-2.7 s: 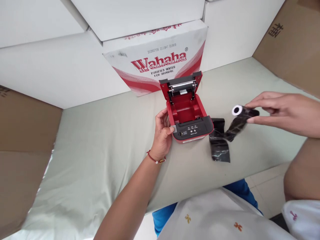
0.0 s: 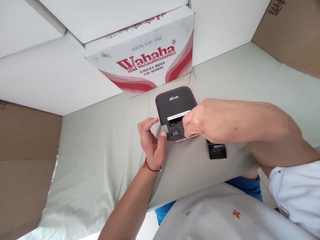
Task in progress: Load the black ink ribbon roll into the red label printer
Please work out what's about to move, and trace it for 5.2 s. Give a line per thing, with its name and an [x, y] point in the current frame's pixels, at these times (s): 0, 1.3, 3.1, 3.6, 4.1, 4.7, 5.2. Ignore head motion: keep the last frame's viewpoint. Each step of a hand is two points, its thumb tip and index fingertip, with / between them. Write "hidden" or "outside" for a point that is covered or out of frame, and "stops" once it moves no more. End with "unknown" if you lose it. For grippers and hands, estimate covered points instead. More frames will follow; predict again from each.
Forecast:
black ink ribbon roll with smooth tail: [217, 149] [217, 149] [178, 111] [177, 113] hidden hidden hidden
black ink ribbon roll with crinkled tail: hidden [176, 113] [239, 109] stops
left hand: [166, 133]/[158, 120] [166, 129]/[157, 108] [183, 141]/[189, 134] [182, 141]/[192, 134] [179, 141]/[192, 133] [161, 131]/[152, 121] [162, 128]/[153, 110]
right hand: [202, 129]/[208, 135] [183, 110]/[182, 106] [182, 103]/[179, 104] [173, 68]/[164, 57] [191, 109]/[193, 120] [190, 113]/[191, 124] unknown

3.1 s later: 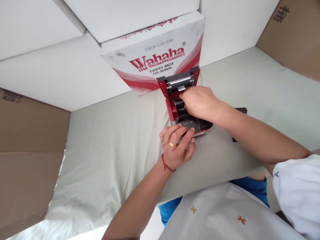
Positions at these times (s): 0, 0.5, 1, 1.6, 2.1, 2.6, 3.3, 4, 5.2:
black ink ribbon roll with smooth tail: [184, 110] [185, 111] hidden hidden hidden [188, 108] [186, 114] [224, 129] [224, 129]
black ink ribbon roll with crinkled tail: [241, 113] [241, 113] [241, 113] [241, 113] [241, 113] [241, 113] [241, 113] [241, 113] [185, 118]
left hand: [190, 139]/[198, 131] [188, 139]/[201, 130] [186, 139]/[200, 129] [169, 128]/[160, 118] [170, 125]/[161, 109] [172, 125]/[162, 108] [172, 124]/[165, 109] stops
right hand: [189, 102]/[185, 104] [186, 68]/[177, 58] [199, 107]/[201, 118] [199, 111]/[199, 122] unknown

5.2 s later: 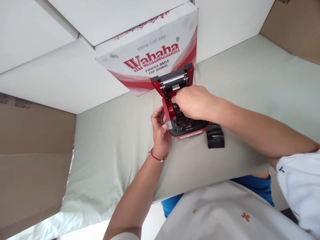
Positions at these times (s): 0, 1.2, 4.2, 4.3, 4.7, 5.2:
black ink ribbon roll with smooth tail: [215, 135] [215, 135] [215, 135] [215, 135] [224, 123] [226, 118]
black ink ribbon roll with crinkled tail: [182, 116] [186, 118] hidden [228, 105] [230, 111] [230, 111]
left hand: [166, 125]/[161, 109] [186, 137]/[200, 126] [169, 125]/[161, 104] stops
right hand: [184, 104]/[177, 106] [193, 93]/[191, 106] unknown

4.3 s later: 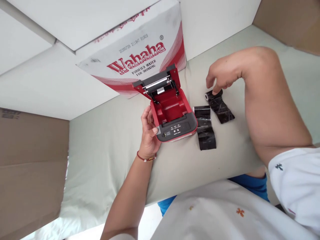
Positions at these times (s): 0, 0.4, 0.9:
black ink ribbon roll with crinkled tail: [218, 105] [221, 111] [221, 111]
right hand: [197, 86]/[216, 97] [205, 113]/[203, 111] [205, 108]/[204, 105]

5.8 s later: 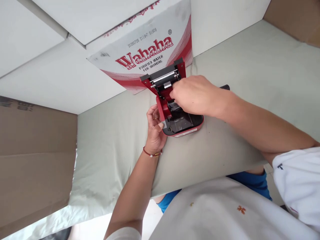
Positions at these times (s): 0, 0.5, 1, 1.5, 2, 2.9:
black ink ribbon roll with smooth tail: [177, 110] [195, 104] [212, 98] [214, 123] stops
black ink ribbon roll with crinkled tail: [225, 89] [225, 89] [225, 89] [222, 101] [218, 119] [178, 114]
left hand: [162, 123]/[156, 106] [163, 123]/[158, 106] [163, 123]/[157, 106] [162, 123]/[157, 106] [161, 123]/[157, 107] [178, 134]/[187, 124]

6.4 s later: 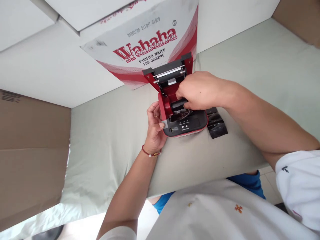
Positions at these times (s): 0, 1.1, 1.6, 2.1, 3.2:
black ink ribbon roll with crinkled tail: [180, 107] [179, 108] [183, 106] hidden [220, 88]
right hand: [187, 103]/[184, 102] [187, 103]/[183, 104] [194, 100]/[185, 98] unknown

